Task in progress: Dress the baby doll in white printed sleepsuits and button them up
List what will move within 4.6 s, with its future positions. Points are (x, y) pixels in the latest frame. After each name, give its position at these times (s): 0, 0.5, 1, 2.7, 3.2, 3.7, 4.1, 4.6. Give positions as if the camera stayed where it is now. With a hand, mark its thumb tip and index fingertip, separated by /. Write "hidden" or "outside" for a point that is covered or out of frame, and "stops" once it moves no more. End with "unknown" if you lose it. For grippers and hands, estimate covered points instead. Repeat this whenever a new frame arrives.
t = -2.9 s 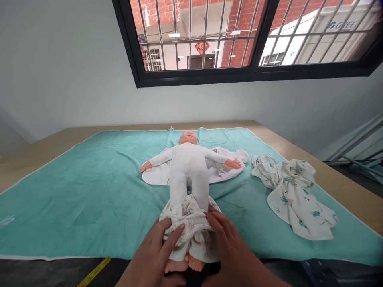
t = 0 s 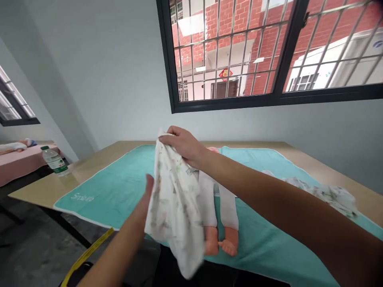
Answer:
baby doll with white cloth body: (209, 182) (209, 182) (209, 182) (160, 149) (141, 158) stops
white baby pants with gray print: (175, 203) (135, 200) (139, 196) (143, 186) stops
white baby wrap top with gray print: (240, 183) (240, 183) (240, 183) (240, 183) (240, 183) (240, 183) (217, 176) (227, 164)
left hand: (154, 171)/(179, 181) (145, 167)/(149, 173) (153, 176)/(146, 172) (154, 147)/(157, 144) (133, 156)/(136, 154) (144, 158)/(143, 156) (193, 174)/(188, 172) (206, 169)/(211, 174)
right hand: (160, 140)/(170, 142) (189, 169)/(189, 162) (229, 187)/(224, 181) (172, 136)/(172, 141) (149, 149)/(150, 149) (217, 157)/(218, 157) (256, 183)/(260, 182) (206, 179)/(203, 182)

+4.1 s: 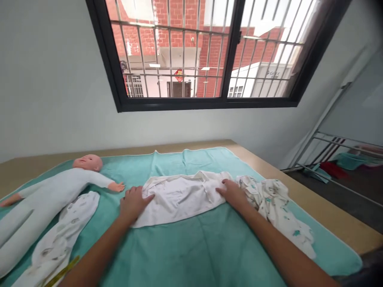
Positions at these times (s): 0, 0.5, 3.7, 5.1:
white baby wrap top with gray print: (183, 197) (190, 192) hidden hidden
left hand: (152, 193)/(145, 191) (167, 190)/(174, 191) (193, 217)/(197, 206) (192, 216)/(193, 207)
right hand: (219, 187)/(221, 184) (169, 210)/(165, 213) (320, 263)/(307, 269) (285, 251)/(281, 242)

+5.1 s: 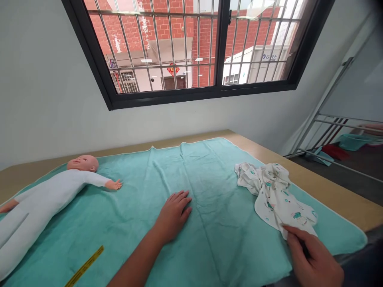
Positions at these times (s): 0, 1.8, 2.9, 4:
white baby pants with teal print: (286, 204) (268, 141) (236, 132) (229, 158)
right hand: (289, 235)/(285, 227) (276, 90)/(276, 95) (240, 113)/(245, 104) (250, 161)/(242, 157)

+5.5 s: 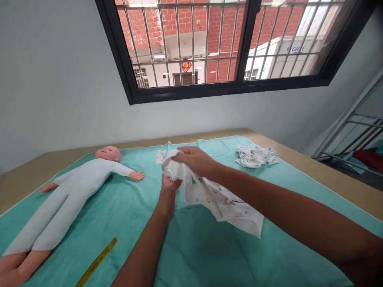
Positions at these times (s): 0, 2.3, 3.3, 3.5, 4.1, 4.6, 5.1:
white baby wrap top with teal print: (206, 194) (273, 256) (225, 251) (218, 256) (197, 190) (196, 188) (198, 181)
left hand: (183, 177)/(180, 171) (164, 254)/(160, 233) (178, 218)/(164, 231) (176, 211)/(166, 228) (161, 163)/(156, 173) (179, 186)/(177, 180) (216, 197)/(222, 191)
right hand: (174, 156)/(179, 163) (311, 195)/(300, 206) (257, 222)/(247, 217) (251, 231)/(251, 227) (221, 151)/(221, 151) (223, 171)/(227, 173) (236, 161)/(232, 169)

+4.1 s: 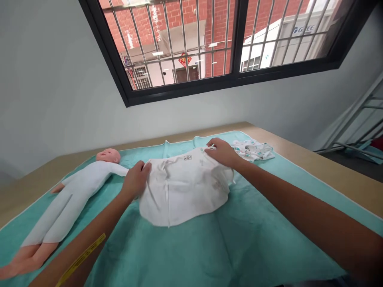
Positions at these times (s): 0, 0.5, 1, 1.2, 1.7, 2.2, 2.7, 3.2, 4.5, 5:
white baby wrap top with teal print: (184, 187) (186, 187) (183, 180) (180, 184) (182, 182) (187, 181) (190, 180) (192, 181) stops
left hand: (150, 164)/(146, 173) (170, 184)/(169, 178) (204, 194)/(210, 188) (206, 194)/(209, 188) (208, 196)/(213, 193) (212, 202)/(218, 202) (210, 199)/(217, 197) (211, 201)/(217, 197) (128, 190)/(134, 182) (70, 217)/(65, 211)
right hand: (208, 150)/(209, 149) (213, 169)/(218, 170) (222, 159)/(219, 166) (218, 168)/(221, 174) (231, 156)/(230, 154) (218, 173)/(224, 173) (223, 164)/(229, 170) (232, 168)/(235, 171) (208, 185)/(203, 174) (148, 165)/(150, 167)

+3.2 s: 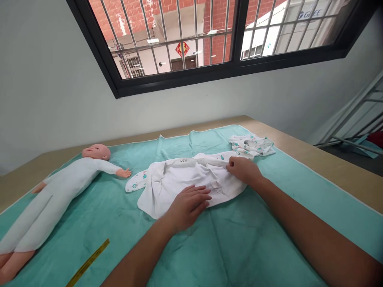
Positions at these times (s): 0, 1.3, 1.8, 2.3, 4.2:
baby doll with white cloth body: (70, 180) (70, 180) (70, 180) (66, 177) (183, 171)
left hand: (206, 203)/(212, 198) (112, 192)/(120, 181) (47, 222)/(43, 215) (35, 237)/(33, 240) unknown
right hand: (230, 164)/(233, 168) (204, 184)/(199, 172) (136, 163)/(139, 165) (83, 156)/(92, 163) (180, 157)/(175, 155)

